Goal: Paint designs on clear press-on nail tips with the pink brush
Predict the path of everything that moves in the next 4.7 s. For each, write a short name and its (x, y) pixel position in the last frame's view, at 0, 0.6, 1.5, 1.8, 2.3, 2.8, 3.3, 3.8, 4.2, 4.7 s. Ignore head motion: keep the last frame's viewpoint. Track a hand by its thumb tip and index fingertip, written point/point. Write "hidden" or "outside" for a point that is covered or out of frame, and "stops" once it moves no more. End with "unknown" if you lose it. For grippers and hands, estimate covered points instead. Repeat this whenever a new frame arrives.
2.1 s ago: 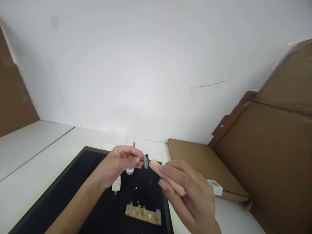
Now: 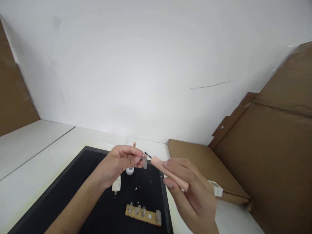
pink-handled nail brush: (168, 172) (169, 174) (167, 175) (172, 180) (165, 180) (167, 175) (169, 177) (166, 184) (167, 173) (169, 176)
clear nail tip on metal stand: (145, 162) (144, 162) (143, 160) (140, 158) (140, 158) (140, 163) (139, 159) (142, 157) stops
right hand: (164, 175)/(159, 165) (167, 176)/(160, 164) (163, 175)/(157, 169) (169, 179)/(161, 174) (163, 178)/(157, 176) (165, 176)/(159, 168) (166, 176)/(160, 170) (161, 180)/(156, 178) (165, 174)/(157, 165) (165, 175)/(158, 167)

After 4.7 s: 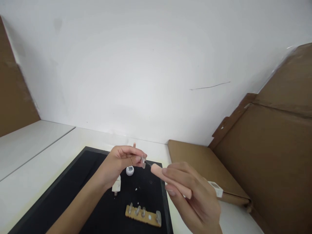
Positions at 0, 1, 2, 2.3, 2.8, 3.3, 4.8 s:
pink-handled nail brush: (170, 180) (166, 183) (169, 179) (166, 176) (171, 186) (172, 178) (166, 188)
left hand: (145, 155)/(144, 155) (148, 155)/(147, 155) (145, 155)/(146, 156) (146, 156)/(146, 156) (143, 154)/(144, 155) (143, 154)/(143, 167) (146, 150)/(145, 161)
right hand: (166, 179)/(159, 172) (164, 180)/(157, 178) (166, 179)/(160, 172) (163, 175)/(155, 169) (165, 180)/(161, 178) (168, 177)/(164, 169) (164, 185)/(157, 185)

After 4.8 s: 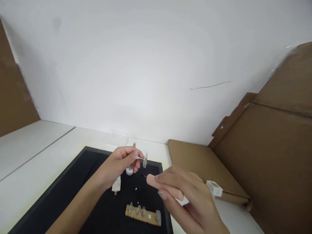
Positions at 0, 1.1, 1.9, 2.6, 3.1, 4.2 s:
pink-handled nail brush: (164, 187) (167, 179) (168, 181) (166, 179) (168, 178) (171, 177)
clear nail tip on metal stand: (145, 160) (145, 163) (144, 162) (142, 163) (142, 162) (142, 154)
left hand: (145, 149)/(143, 160) (143, 151)/(142, 162) (142, 151)/(142, 162) (141, 152)/(141, 164) (140, 153)/(141, 162) (140, 157)/(140, 155)
right hand: (162, 184)/(155, 183) (166, 181)/(154, 169) (165, 186)/(155, 173) (164, 181)/(153, 174) (167, 181)/(158, 170) (165, 173)/(162, 174)

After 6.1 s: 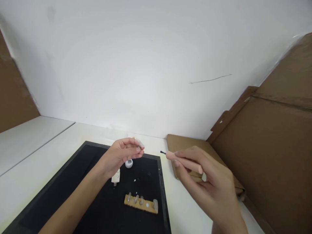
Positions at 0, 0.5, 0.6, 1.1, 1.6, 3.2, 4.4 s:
pink-handled nail brush: (182, 161) (258, 174) (282, 182) outside (284, 179) hidden (155, 186)
clear nail tip on metal stand: (139, 144) (174, 187) (175, 191) (169, 213) (163, 208) (153, 223) (151, 218)
left hand: (144, 148)/(141, 146) (170, 184)/(163, 180) (169, 188)/(163, 185) (156, 204)/(158, 205) (152, 202)/(154, 204) (144, 221)/(147, 225) (143, 215)/(149, 214)
right hand: (177, 158)/(172, 157) (241, 166)/(243, 170) (261, 172)/(263, 175) (294, 180)/(295, 182) (269, 172)/(268, 173) unknown

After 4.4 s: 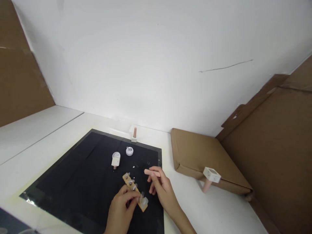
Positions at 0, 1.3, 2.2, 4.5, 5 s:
clear nail tip on metal stand: (141, 196) (139, 185) stops
large clear nail tip on metal stand: (145, 202) (145, 202) (151, 201) (130, 124) (130, 123)
wooden nail tip holder: (135, 191) (134, 192) (136, 183) stops
left hand: (136, 196)/(142, 196) (139, 209)/(145, 201) (143, 200)/(151, 202) (129, 126)/(136, 132) (127, 125)/(137, 132)

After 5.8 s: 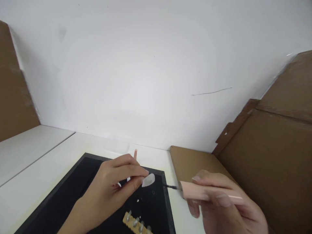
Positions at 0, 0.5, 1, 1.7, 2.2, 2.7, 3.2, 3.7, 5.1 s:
pink-handled nail brush: (207, 194) (178, 186) (177, 186) (184, 186) (171, 176) (167, 177) (164, 181) (164, 179) (167, 184)
large clear nail tip on metal stand: (148, 180) (150, 178) (149, 178) (147, 180) (148, 171) (146, 169) (145, 167) (144, 165) (141, 164)
left hand: (139, 173)/(148, 178) (141, 173)/(149, 178) (138, 170)/(148, 175) (137, 171)/(147, 177) (139, 166)/(146, 174) (135, 166)/(143, 172) (134, 164)/(139, 174) (134, 165)/(142, 170) (135, 160)/(143, 165)
right hand: (213, 188)/(192, 182) (174, 176)/(166, 179) (172, 178)/(167, 179) (191, 185)/(175, 174) (174, 176)/(160, 166) (165, 180)/(157, 172) (165, 186)/(154, 173) (168, 186)/(153, 181) (169, 184)/(157, 178)

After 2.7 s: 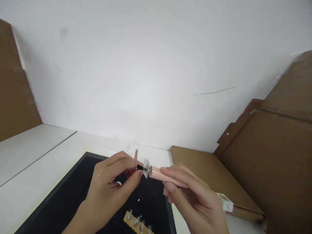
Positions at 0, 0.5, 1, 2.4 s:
large clear nail tip on metal stand: (146, 168) (145, 166) (144, 164) (142, 163)
left hand: (135, 165)/(143, 171) (134, 163)/(139, 173) (134, 164)/(142, 169) (136, 159)/(143, 164)
right hand: (165, 179)/(157, 171) (165, 185)/(154, 172) (168, 186)/(153, 180) (169, 184)/(157, 177)

